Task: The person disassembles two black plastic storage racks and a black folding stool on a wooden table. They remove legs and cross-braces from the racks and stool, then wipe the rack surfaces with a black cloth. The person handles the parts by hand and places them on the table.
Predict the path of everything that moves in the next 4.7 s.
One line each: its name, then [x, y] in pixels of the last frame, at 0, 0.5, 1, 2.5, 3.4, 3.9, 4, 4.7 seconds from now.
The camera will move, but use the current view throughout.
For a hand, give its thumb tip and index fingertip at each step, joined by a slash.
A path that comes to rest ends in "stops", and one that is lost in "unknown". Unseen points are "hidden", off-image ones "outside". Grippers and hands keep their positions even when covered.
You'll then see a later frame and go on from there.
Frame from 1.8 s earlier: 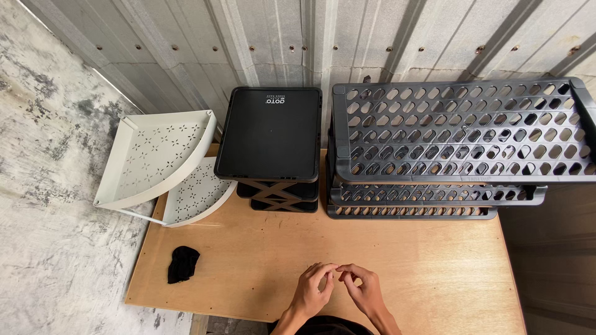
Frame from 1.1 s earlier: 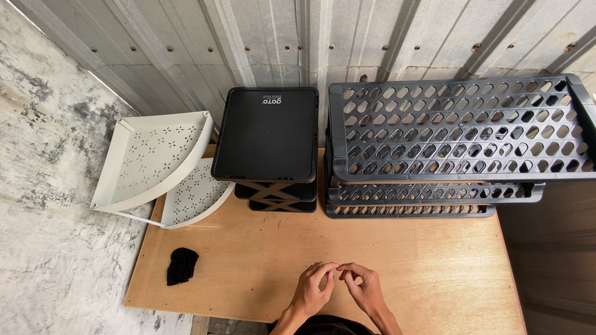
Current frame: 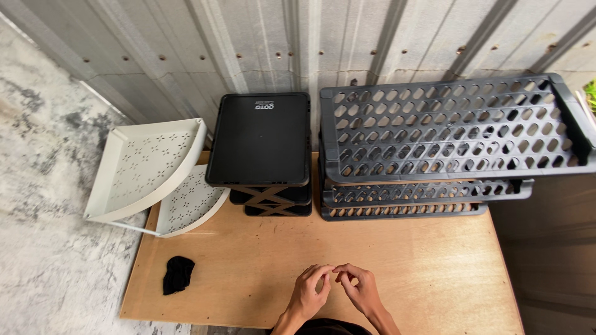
black perforated shelf panel: [452, 130] [452, 130] [452, 130] [474, 166] [487, 182] [488, 179] [496, 173] [487, 177]
black plastic tiered rack: [424, 192] [424, 192] [424, 192] [437, 197] [443, 210] [441, 209] stops
left hand: [328, 276]/[331, 268] [328, 276]/[332, 266] [327, 256]/[329, 237] [382, 247]/[371, 225] [405, 264]/[404, 263] [397, 250]/[401, 260] [401, 251]/[394, 254] [362, 221]/[350, 207]
right hand: [342, 272]/[336, 271] [342, 271]/[335, 270] [356, 260]/[349, 254] [466, 215]/[469, 197] [427, 265]/[415, 255] [429, 264]/[409, 256] [455, 263]/[428, 256] [433, 258]/[416, 256]

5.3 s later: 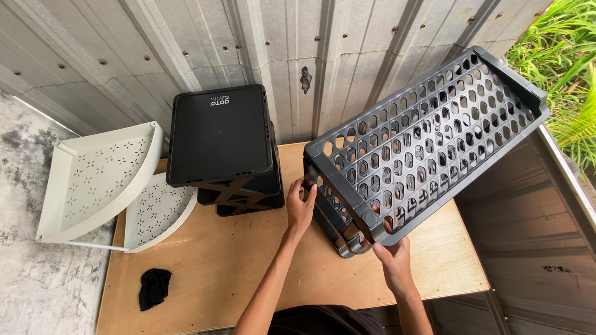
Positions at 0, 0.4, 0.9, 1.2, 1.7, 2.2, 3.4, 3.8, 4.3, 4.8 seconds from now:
black perforated shelf panel: [428, 144] [423, 147] [422, 161] [436, 167] [421, 160] [373, 193] [267, 249] [274, 235] [276, 236] [298, 231]
black plastic tiered rack: [396, 181] [389, 187] [393, 191] [407, 199] [407, 199] [363, 227] [269, 271] [276, 260] [261, 260] [273, 259]
left hand: [315, 186]/[309, 178] [337, 215]/[329, 206] [340, 235]/[335, 222] [349, 244]/[341, 230] [339, 240]/[335, 227] [276, 268]/[278, 261] [193, 276]/[175, 273] [371, 295]/[349, 273] [424, 256]/[438, 225] [432, 251]/[439, 233]
right hand: [380, 235]/[376, 211] [436, 212]/[434, 205] [495, 165]/[496, 162] [491, 160]/[501, 144] [490, 158]/[501, 150] [463, 196]/[474, 188] [396, 257]/[402, 248] [396, 244]/[402, 225] [372, 250]/[379, 246] [408, 224]/[384, 221]

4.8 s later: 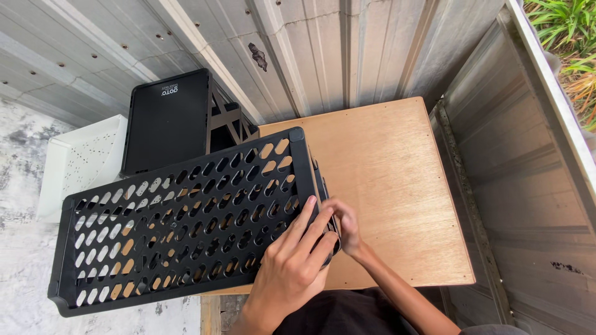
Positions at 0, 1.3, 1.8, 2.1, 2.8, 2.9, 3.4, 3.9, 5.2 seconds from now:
black perforated shelf panel: [191, 226] [230, 214] [232, 183] [248, 189] [476, 159] [486, 162] [443, 202] [418, 203] [410, 193]
black plastic tiered rack: [223, 242] [236, 233] stops
left hand: [323, 253]/[329, 235] [55, 297]/[82, 285] outside/[8, 256] [0, 243]/outside [398, 303]/[393, 204] [427, 310]/[412, 214] [403, 256]/[393, 219] [380, 248]/[378, 219] [385, 276]/[391, 261]
right hand: [337, 216]/[320, 211] [362, 159]/[355, 165] [416, 166]/[403, 167] [454, 207]/[436, 199] [547, 326]/[548, 300] [543, 327]/[549, 305] [470, 300]/[482, 284] [438, 283]/[448, 270] [426, 272]/[469, 290]

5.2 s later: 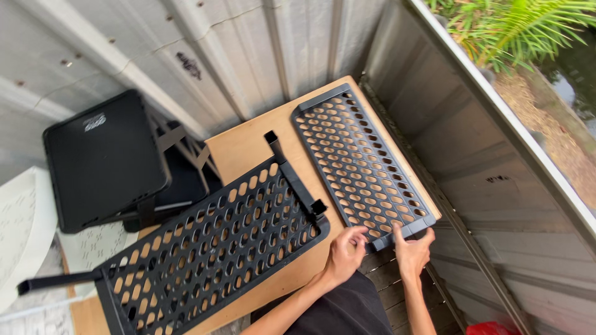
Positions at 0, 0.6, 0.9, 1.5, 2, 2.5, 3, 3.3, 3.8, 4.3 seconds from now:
black plastic rack leg: [319, 210] [314, 217] [328, 213] [343, 161] [367, 206] [350, 238] [344, 234] [341, 243] [344, 238] [344, 238]
black plastic rack leg: [276, 146] [276, 146] [276, 146] [276, 146] [276, 146] [276, 146] [276, 146] [276, 146] [267, 152] [265, 165]
left hand: [362, 243]/[363, 228] [320, 239]/[292, 197] [323, 245]/[302, 195] [322, 243]/[301, 194] [323, 241]/[301, 194] [325, 246]/[302, 195] [324, 246]/[301, 196] [323, 250]/[299, 198] [291, 198]/[251, 168] [276, 208]/[247, 178]
right hand: [394, 228]/[430, 230] [313, 224]/[311, 205] [306, 207]/[315, 221] [311, 158]/[325, 169] [361, 201]/[369, 192] [342, 236]/[351, 221] [335, 239]/[338, 219] [325, 221]/[335, 208] [262, 163]/[265, 146] [254, 171]/[259, 170]

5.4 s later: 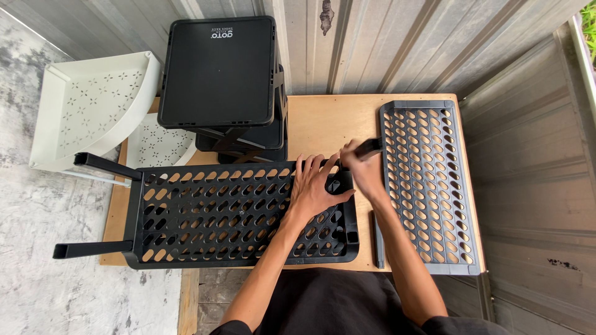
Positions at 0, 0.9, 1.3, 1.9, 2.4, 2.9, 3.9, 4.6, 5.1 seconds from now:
black plastic rack leg: [361, 153] [378, 183] [375, 178] [372, 176] hidden hidden hidden hidden hidden
black plastic rack leg: [93, 248] [93, 248] [93, 248] [93, 248] [93, 248] [93, 248] [112, 263] [34, 249] [316, 162]
left hand: [354, 196]/[335, 154] [356, 194]/[336, 153] [355, 195]/[336, 155] [353, 193]/[334, 152] [228, 238]/[210, 230] [127, 276]/[78, 304] [120, 269]/[105, 266] [123, 260]/[110, 262] [187, 232]/[166, 225]
right hand: [343, 149]/[347, 158] [369, 186]/[385, 179] [366, 183]/[381, 176] [363, 173]/[382, 167] [301, 164]/[302, 157] [120, 283]/[113, 268] [88, 294]/[99, 275] [14, 288]/[34, 286] [322, 176]/[312, 169]

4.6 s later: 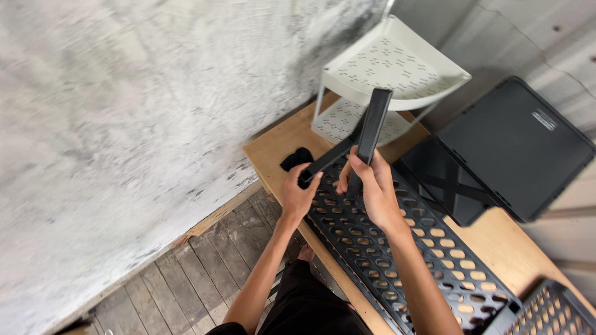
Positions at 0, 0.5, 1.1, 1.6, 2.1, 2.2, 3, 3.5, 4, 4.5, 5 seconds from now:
black plastic rack leg: [369, 140] [590, 315] outside outside outside stops
black plastic rack leg: [359, 128] [359, 128] [359, 128] [359, 128] [359, 128] [359, 128] [357, 128] [390, 112] [422, 156] outside outside
left hand: [320, 174]/[307, 164] [379, 211]/[379, 193] [414, 245]/[422, 226] [414, 243]/[421, 224] [404, 224]/[407, 198] [388, 196]/[384, 168] [358, 151]/[347, 141] [362, 147]/[345, 142] [367, 145]/[350, 136] [383, 161]/[379, 133] outside/[516, 308]
right hand: [356, 155]/[348, 160] [586, 329]/[560, 306] outside outside outside [517, 304]/[517, 299] [349, 137]/[360, 130] [372, 117]/[374, 112] [400, 169]/[400, 153] outside outside

